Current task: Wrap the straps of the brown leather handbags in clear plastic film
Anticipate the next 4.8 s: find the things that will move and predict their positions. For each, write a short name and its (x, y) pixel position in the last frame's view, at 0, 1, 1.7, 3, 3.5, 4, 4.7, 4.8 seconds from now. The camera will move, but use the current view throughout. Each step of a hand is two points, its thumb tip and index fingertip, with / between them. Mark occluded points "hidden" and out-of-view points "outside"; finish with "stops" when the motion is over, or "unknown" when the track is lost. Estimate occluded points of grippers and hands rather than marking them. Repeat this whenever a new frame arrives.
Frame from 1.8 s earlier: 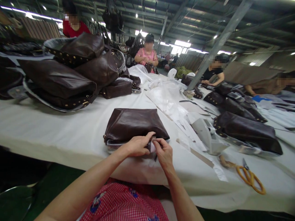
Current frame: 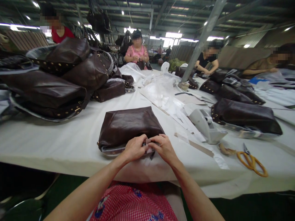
brown leather handbag: (130, 128) (130, 128) (130, 128) (134, 121) (136, 119) (133, 119) (131, 121) (130, 122)
piece of clear tape: hidden hidden hidden hidden hidden (222, 121) (208, 137) (182, 133)
left hand: (148, 147)/(147, 145) (146, 147)/(148, 146) (147, 149)/(151, 149) (156, 138)/(154, 140) (158, 138)/(156, 140) (156, 139)/(155, 140) (156, 134)/(155, 134) (155, 136)/(155, 134)
right hand: (150, 142)/(147, 143) (150, 142)/(148, 146) (153, 149)/(149, 152) (240, 144)/(233, 143) (222, 120)/(222, 122) (222, 120)/(224, 119) (208, 136)/(207, 140) (189, 135)/(186, 139)

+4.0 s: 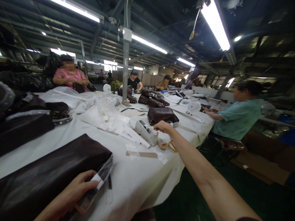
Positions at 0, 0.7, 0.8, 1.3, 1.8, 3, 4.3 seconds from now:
brown leather handbag: (58, 174) (50, 182) (49, 184) (50, 186) (51, 186) (55, 181) (43, 202)
piece of clear tape: (153, 128) (146, 148) (124, 158) (100, 183) (99, 179) hidden hidden
left hand: (100, 182)/(101, 184) (98, 177)/(99, 175) (99, 178)/(99, 175) (99, 181)/(100, 180) (98, 182)/(99, 182) (100, 173)/(99, 176) (99, 186)/(97, 192)
right hand: (153, 127)/(154, 126) (146, 148)/(147, 151) (129, 158)/(130, 162) (99, 181)/(101, 186) (100, 178)/(102, 188) (104, 178)/(104, 178) (87, 193)/(88, 204)

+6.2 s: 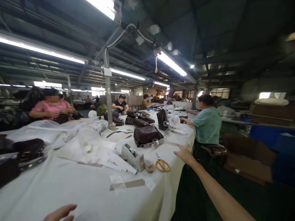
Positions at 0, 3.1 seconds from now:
brown leather handbag: (163, 120) (177, 107)
small white fan: (175, 122) (183, 117)
right hand: (175, 151)/(175, 144) (184, 118)/(187, 121)

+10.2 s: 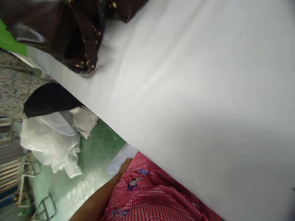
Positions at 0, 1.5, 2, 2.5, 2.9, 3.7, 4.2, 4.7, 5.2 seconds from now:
brown leather handbag: hidden (20, 49) (99, 104) (128, 137) (123, 125) (113, 151) (121, 149) (121, 135) (100, 207)
left hand: (137, 164)/(136, 161) (77, 99)/(77, 87) (152, 142)/(150, 144) (172, 198)/(186, 204) (120, 147)/(120, 134) (96, 133)/(94, 125) (100, 149)/(100, 145) (212, 198)/(229, 201) outside

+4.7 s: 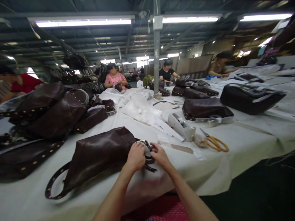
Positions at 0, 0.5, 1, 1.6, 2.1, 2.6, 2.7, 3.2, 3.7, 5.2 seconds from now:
brown leather handbag: (101, 155) (105, 154) (105, 158) (107, 154) (108, 152) (107, 155) (107, 155) (107, 153) stops
left hand: (144, 154)/(148, 153) (142, 156)/(148, 146) (152, 186)/(159, 164) (151, 177)/(155, 176) (153, 159)/(157, 159) (156, 171)/(156, 160) (155, 171)/(156, 160) (152, 167)/(152, 158) (153, 164)/(151, 160) (128, 164)/(132, 158)
right hand: (151, 154)/(149, 145) (147, 157)/(149, 148) (152, 154)/(150, 152) (160, 150)/(160, 143) (155, 149)/(156, 141) (158, 157)/(158, 147) (158, 157)/(158, 146) (157, 168)/(149, 155) (155, 155)/(154, 160) (161, 135)/(159, 133)

